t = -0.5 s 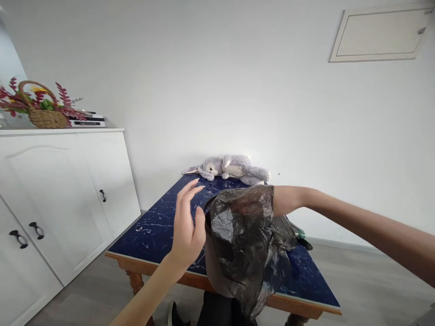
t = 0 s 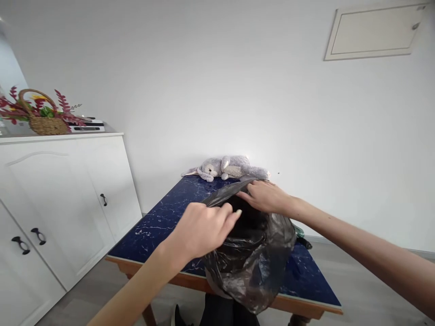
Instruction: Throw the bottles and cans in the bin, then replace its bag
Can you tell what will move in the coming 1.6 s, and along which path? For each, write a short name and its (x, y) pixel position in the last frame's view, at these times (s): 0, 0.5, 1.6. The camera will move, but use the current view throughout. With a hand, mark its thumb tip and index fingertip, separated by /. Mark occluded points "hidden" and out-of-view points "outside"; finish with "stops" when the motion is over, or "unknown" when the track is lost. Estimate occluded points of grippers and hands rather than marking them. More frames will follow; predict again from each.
empty black bin bag: (248, 246) (233, 236) (232, 185)
small grey-pink waste bin: (230, 255) (231, 255) (234, 201)
right hand: (235, 195)/(243, 198) (246, 188)/(231, 204) (240, 193)/(245, 189)

